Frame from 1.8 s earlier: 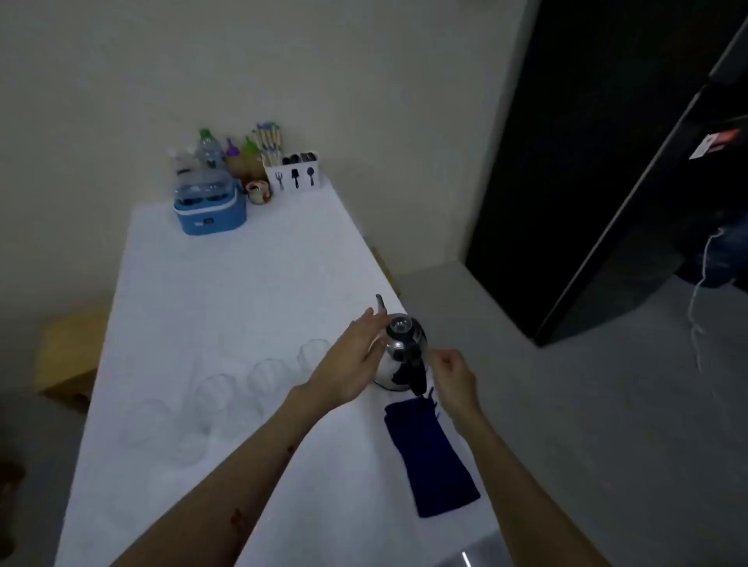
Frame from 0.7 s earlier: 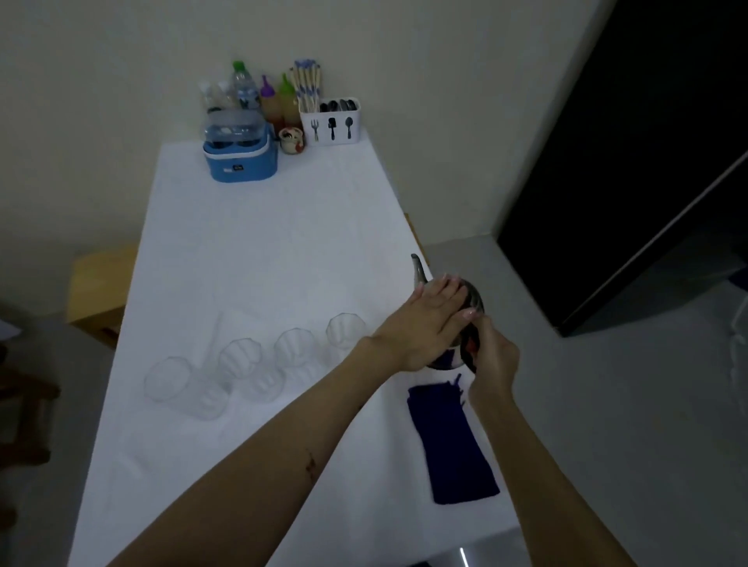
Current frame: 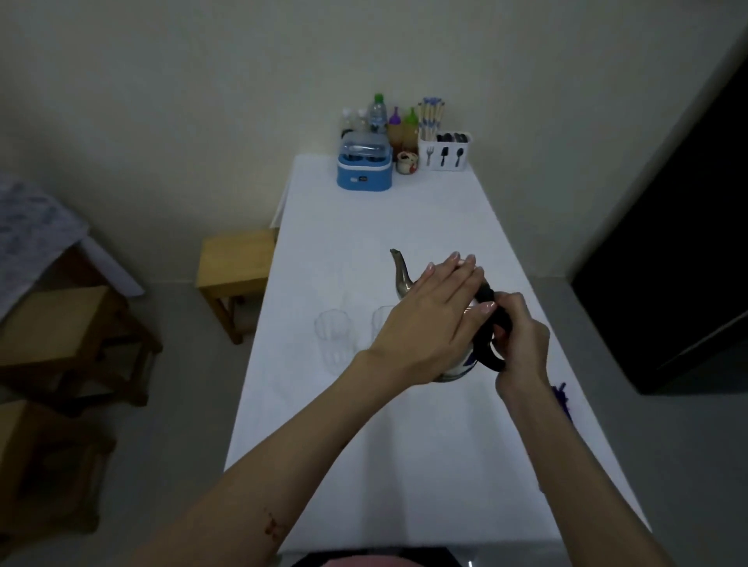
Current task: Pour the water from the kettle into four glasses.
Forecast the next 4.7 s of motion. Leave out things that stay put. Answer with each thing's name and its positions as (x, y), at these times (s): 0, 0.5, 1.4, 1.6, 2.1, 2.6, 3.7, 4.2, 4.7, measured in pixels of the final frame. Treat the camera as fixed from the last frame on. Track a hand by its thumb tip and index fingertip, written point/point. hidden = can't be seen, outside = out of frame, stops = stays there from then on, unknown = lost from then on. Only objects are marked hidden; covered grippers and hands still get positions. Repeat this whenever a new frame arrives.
steel kettle with black handle: (450, 326) (400, 348) (405, 365) (406, 365) (405, 367) (410, 368) (412, 368) (407, 371) (403, 371)
left hand: (483, 301)/(478, 266) (417, 326)/(415, 286) (413, 335)/(409, 297) (412, 336)/(409, 299) (411, 338)/(406, 299) (412, 342)/(407, 301) (411, 342)/(399, 301) (402, 342)/(391, 302) (399, 343)/(387, 304)
right hand: (494, 297)/(491, 311) (432, 308)/(428, 326) (434, 312)/(438, 337) (432, 314)/(434, 341) (432, 311)/(431, 342) (432, 312)/(434, 346) (427, 307)/(433, 346) (417, 304)/(425, 344) (413, 304)/(422, 346)

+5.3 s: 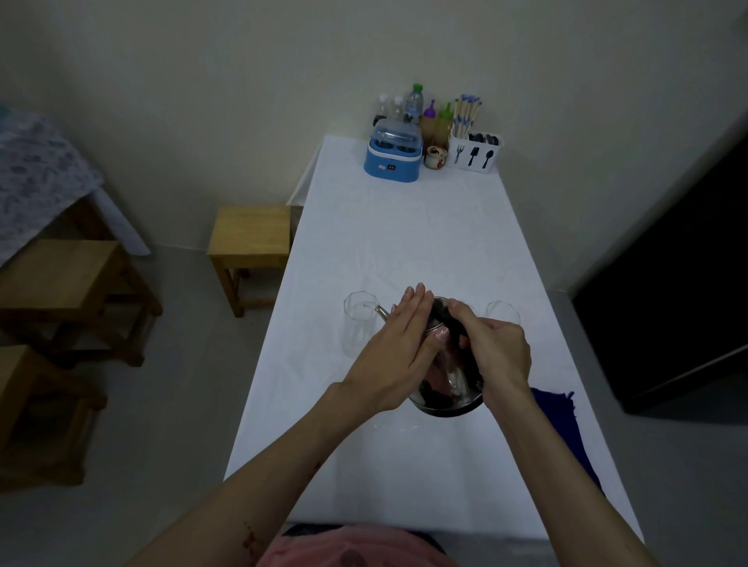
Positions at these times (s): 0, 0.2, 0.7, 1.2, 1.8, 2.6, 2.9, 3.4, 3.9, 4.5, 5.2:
steel kettle with black handle: (442, 359) (440, 359) (433, 361) (458, 356) (513, 366) (537, 346) (533, 343) (523, 343) (522, 349) (520, 353) (513, 360)
left hand: (440, 331)/(429, 293) (440, 332)/(431, 294) (449, 336)/(443, 295) (495, 340)/(489, 297) (514, 332)/(501, 297) (528, 315)/(503, 280) (520, 313)/(496, 279) (512, 313)/(488, 281) (510, 317)/(487, 285) (511, 320)/(487, 286) (516, 325)/(499, 288)
right hand: (453, 298)/(454, 338) (453, 298)/(453, 338) (458, 314)/(450, 339) (502, 325)/(490, 333) (528, 303)/(516, 340) (528, 281)/(540, 324) (524, 278)/(532, 317) (515, 281)/(522, 318) (513, 286)/(520, 324) (515, 289)/(519, 328) (526, 300)/(519, 337)

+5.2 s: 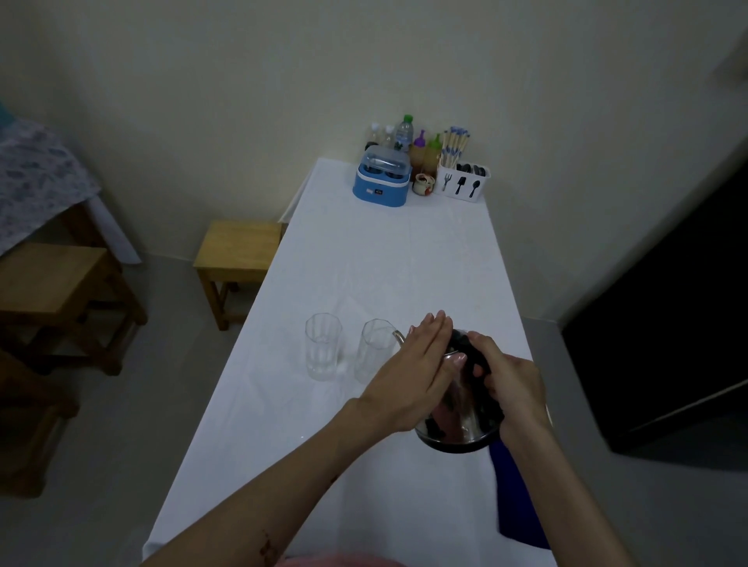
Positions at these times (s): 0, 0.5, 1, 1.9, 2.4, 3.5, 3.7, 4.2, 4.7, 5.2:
steel kettle with black handle: (455, 393) (461, 390) (504, 401) (530, 395) (527, 389) (523, 385) (522, 385) (520, 383) (521, 386) (517, 401)
left hand: (458, 357)/(448, 318) (496, 370)/(495, 329) (510, 367)/(505, 329) (511, 361)/(499, 324) (506, 360)/(493, 322) (499, 353)/(488, 317) (499, 352)/(484, 318) (497, 348)/(484, 317) (497, 351)/(484, 320) (514, 362)/(505, 326)
right hand: (469, 332)/(464, 369) (507, 364)/(493, 375) (530, 349)/(515, 380) (526, 331)/(532, 368) (516, 324)/(523, 361) (507, 316)/(518, 356) (507, 317)/(517, 357) (505, 314)/(516, 355) (506, 319)/(519, 361) (526, 339)/(525, 374)

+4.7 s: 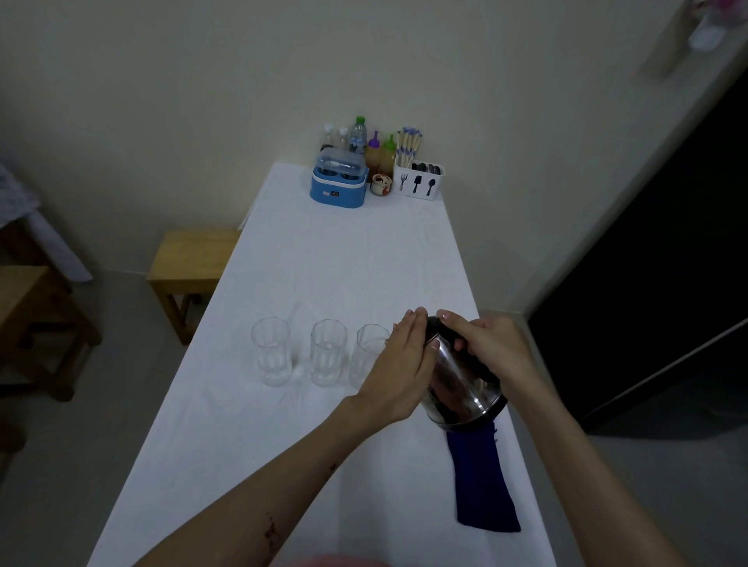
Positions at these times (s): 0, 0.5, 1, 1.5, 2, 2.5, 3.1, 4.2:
steel kettle with black handle: (457, 373) (454, 388) (461, 384) (502, 390) (504, 383) (502, 372) (499, 368) (498, 367)
left hand: (432, 341)/(423, 312) (448, 350)/(441, 316) (496, 358)/(492, 321) (503, 358)/(487, 321) (489, 347)/(470, 316) (471, 349)/(462, 308) (468, 346)/(459, 307) (464, 347)/(456, 307)
right hand: (439, 309)/(455, 349) (459, 327)/(462, 362) (509, 350)/(502, 358) (510, 331)/(509, 368) (489, 315)/(503, 356) (481, 304)/(500, 344) (478, 301)/(494, 340) (475, 298)/(494, 341)

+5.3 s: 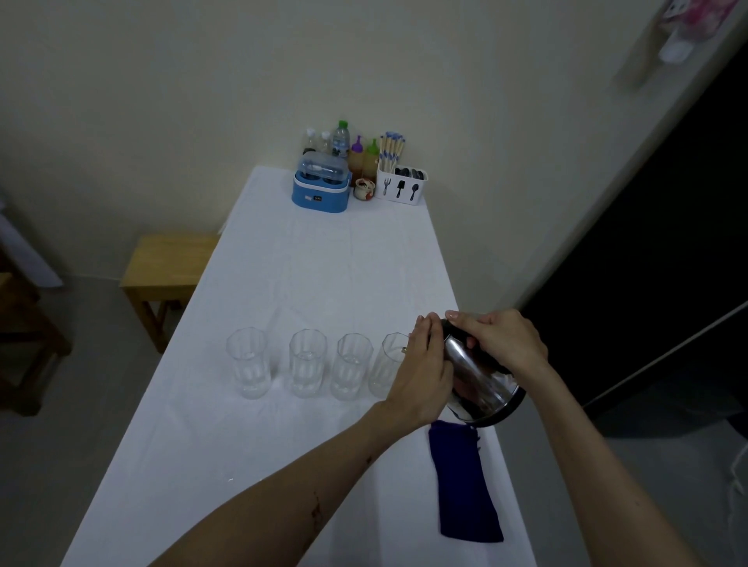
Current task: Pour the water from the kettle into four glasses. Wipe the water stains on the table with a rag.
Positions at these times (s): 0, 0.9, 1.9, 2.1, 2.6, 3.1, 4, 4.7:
steel kettle with black handle: (475, 374) (476, 376) (485, 369) (484, 372) (478, 386) (476, 387) (457, 364) (454, 363)
left hand: (440, 354)/(431, 314) (439, 358)/(432, 318) (447, 355)/(438, 310) (446, 359)/(439, 315) (454, 370)/(452, 325) (495, 378)/(504, 338) (476, 362)/(486, 337) (450, 404)/(452, 371)
right hand: (448, 305)/(469, 347) (447, 308)/(471, 350) (455, 300)/(481, 343) (455, 305)/(481, 347) (472, 329)/(485, 371) (537, 364)/(514, 386) (488, 366)/(481, 366) (453, 431)/(469, 426)

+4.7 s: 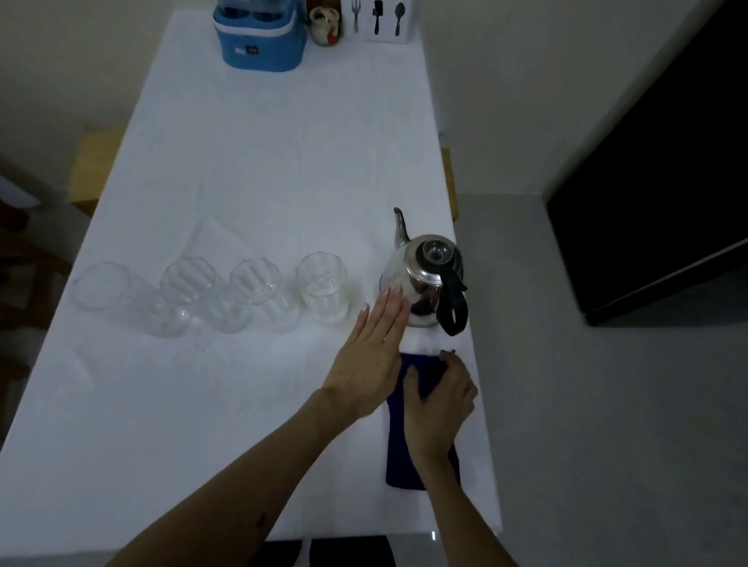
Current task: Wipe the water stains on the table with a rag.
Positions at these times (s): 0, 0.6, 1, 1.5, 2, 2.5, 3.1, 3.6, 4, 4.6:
dark blue rag: (421, 420) (384, 440) (386, 427) (360, 438) (311, 443) (247, 407) (288, 405) (208, 427) (234, 410) (211, 439)
left hand: (393, 347)/(402, 299) (273, 492)/(282, 445) (272, 491)/(270, 447) (261, 493)/(249, 448) (244, 498)/(233, 458) (102, 465)/(84, 433) (75, 458)/(57, 431) (75, 457)/(54, 430) (74, 459)/(59, 431) (67, 460)/(55, 431)
right hand: (413, 367)/(438, 357) (376, 433)/(374, 399) (368, 410)/(382, 380) (344, 435)/(347, 397) (296, 446)/(286, 410) (227, 406)/(227, 373) (274, 396)/(281, 364) (189, 430)/(177, 400) (217, 407)/(220, 375) (193, 443)/(177, 418)

